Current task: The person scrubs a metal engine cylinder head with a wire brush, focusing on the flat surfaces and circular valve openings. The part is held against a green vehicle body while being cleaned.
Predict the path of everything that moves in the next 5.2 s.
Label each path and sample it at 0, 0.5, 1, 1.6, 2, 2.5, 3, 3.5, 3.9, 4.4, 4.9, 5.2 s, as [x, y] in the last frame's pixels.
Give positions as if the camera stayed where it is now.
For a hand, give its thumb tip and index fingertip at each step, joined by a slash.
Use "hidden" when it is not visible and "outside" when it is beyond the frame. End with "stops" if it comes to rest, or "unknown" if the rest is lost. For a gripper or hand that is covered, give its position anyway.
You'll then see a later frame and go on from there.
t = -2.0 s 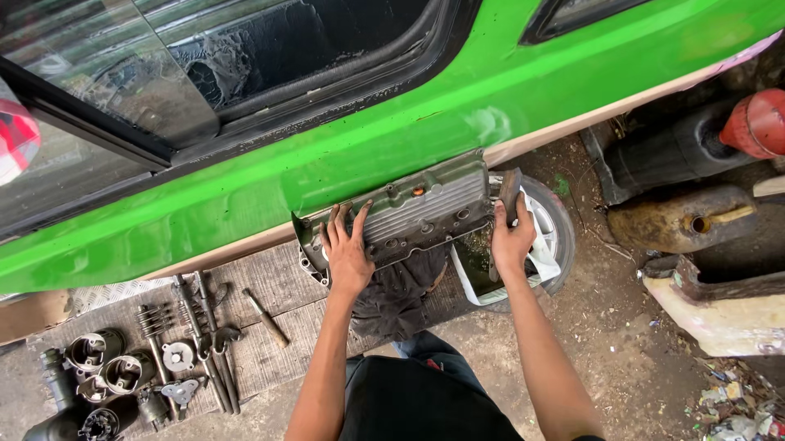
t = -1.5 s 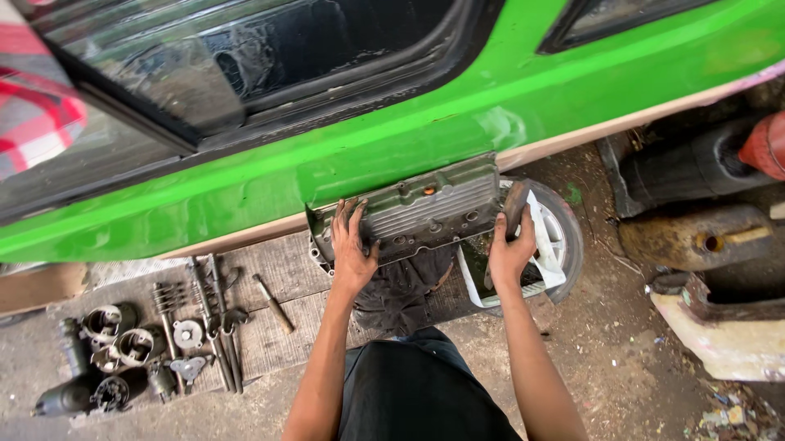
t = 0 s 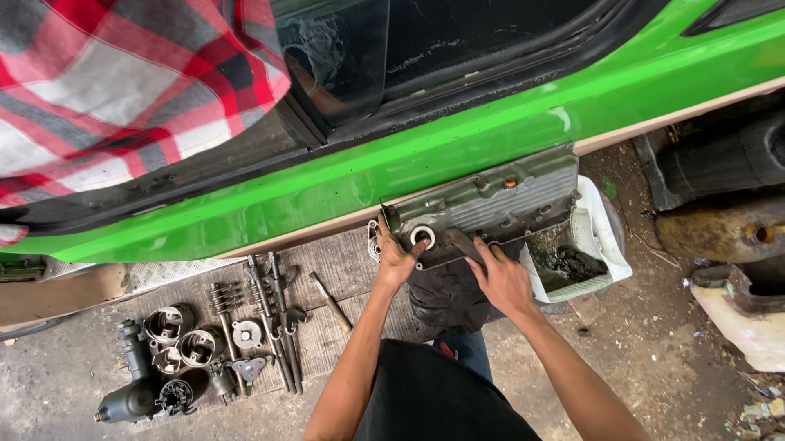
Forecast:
wooden-handled wire brush: [469, 250] [456, 244] [437, 229] [454, 225] [441, 239] [449, 256] [451, 246] [451, 241] [448, 256] [452, 241] stops
right hand: [457, 251]/[464, 227] [455, 251]/[463, 228] [449, 247]/[457, 224] [451, 236]/[463, 214] [440, 246]/[456, 227] [434, 254]/[452, 246] [440, 258]/[459, 260] [441, 259]/[458, 259] [439, 254]/[463, 247] [440, 253]/[461, 245] [441, 259]/[463, 247] [440, 262]/[462, 251]

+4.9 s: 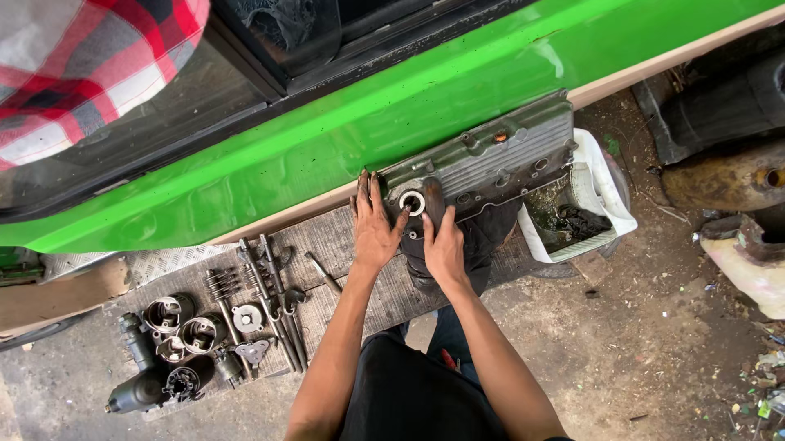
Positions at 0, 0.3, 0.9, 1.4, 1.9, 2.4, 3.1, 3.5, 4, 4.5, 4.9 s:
wooden-handled wire brush: [434, 205] [437, 204] [439, 223] [455, 233] [461, 204] [442, 194] [444, 195] [445, 194] [465, 202] [437, 195] [432, 191]
right hand: [429, 226]/[451, 213] [428, 229]/[451, 217] [421, 220]/[448, 210] [449, 245]/[463, 240] [467, 214]/[467, 189] [467, 214]/[452, 186] [465, 215]/[459, 189] [465, 215]/[456, 191] [466, 213]/[461, 188] [458, 213]/[453, 189] [453, 211]/[449, 188]

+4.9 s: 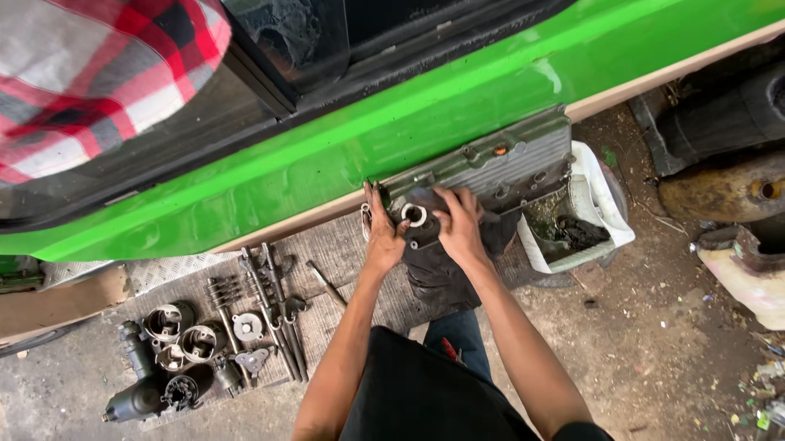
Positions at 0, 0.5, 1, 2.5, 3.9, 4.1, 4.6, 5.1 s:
wooden-handled wire brush: [433, 203] [461, 220] [467, 208] [439, 212] [471, 223] [460, 218] stops
right hand: [454, 223]/[449, 201] [458, 223]/[466, 202] [459, 224]/[467, 214] [467, 234]/[457, 206] [465, 226]/[460, 202] [474, 232]/[471, 209] [465, 228]/[461, 202] [446, 212]/[464, 201]

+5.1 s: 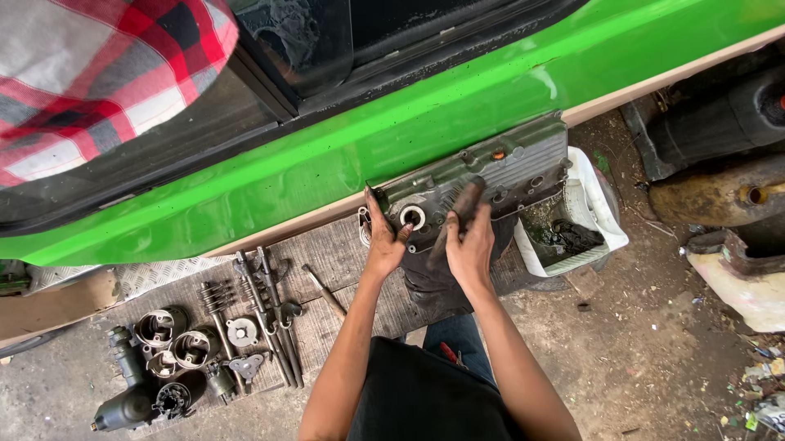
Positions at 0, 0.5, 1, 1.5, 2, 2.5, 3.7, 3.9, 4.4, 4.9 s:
wooden-handled wire brush: [459, 216] [427, 233] [435, 224] [430, 244] [435, 229] [441, 213] [426, 239] [437, 211] [423, 246] [436, 226]
right hand: [447, 215]/[465, 204] [420, 237]/[441, 220] [435, 230]/[423, 251] [426, 240]/[416, 253] [427, 231]/[415, 248] [432, 235]/[419, 257] [422, 233]/[410, 251] [427, 230]/[412, 252] [420, 237]/[409, 255] [441, 242]/[425, 266]

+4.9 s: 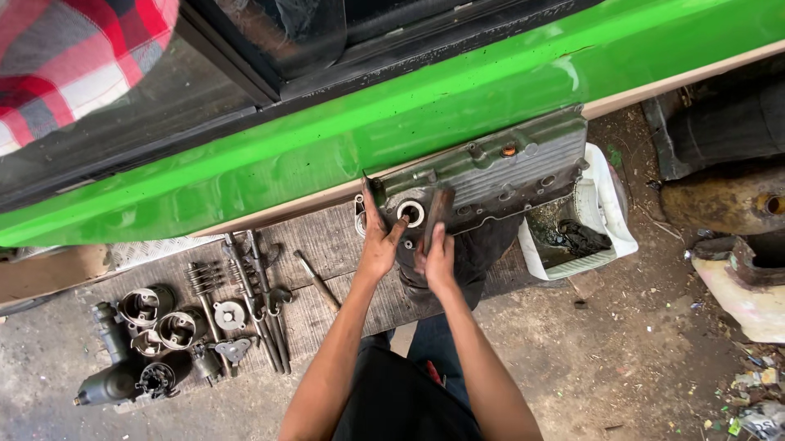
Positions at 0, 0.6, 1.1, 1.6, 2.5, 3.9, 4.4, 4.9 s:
wooden-handled wire brush: [437, 222] [434, 237] [430, 210] [431, 216] [437, 232] [449, 223] [500, 202] [505, 201]
right hand: [441, 240]/[423, 262] [435, 227]/[431, 258] [436, 231]/[432, 256] [436, 228]/[434, 257] [439, 220]/[435, 254] [468, 220]/[464, 246] [481, 209]/[473, 237] [481, 210]/[471, 234]

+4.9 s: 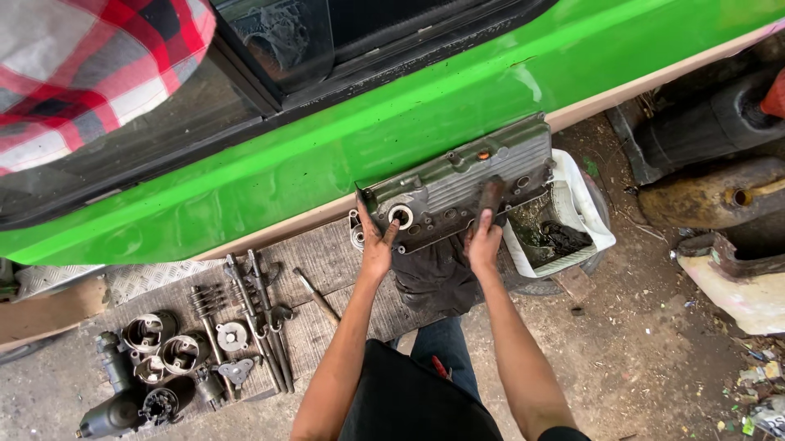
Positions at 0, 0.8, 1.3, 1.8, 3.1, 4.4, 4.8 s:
grey ribbed metal cylinder head cover: [456, 183] [457, 182] [458, 184] [459, 181] [458, 182] [443, 229] [444, 228]
wooden-handled wire brush: [487, 206] [451, 229] [440, 215] [434, 229] [458, 249] [488, 245] [448, 264]
left hand: [398, 221]/[356, 196] [398, 221]/[358, 196] [399, 225]/[360, 195] [399, 223]/[359, 196] [382, 214]/[365, 209] [368, 247]/[363, 253] [363, 255]/[356, 257]
right hand: [466, 215]/[458, 239] [452, 222]/[463, 251] [448, 221]/[465, 246] [433, 246]/[439, 272] [462, 253]/[449, 280] [495, 252]/[481, 275] [454, 272]/[447, 288]

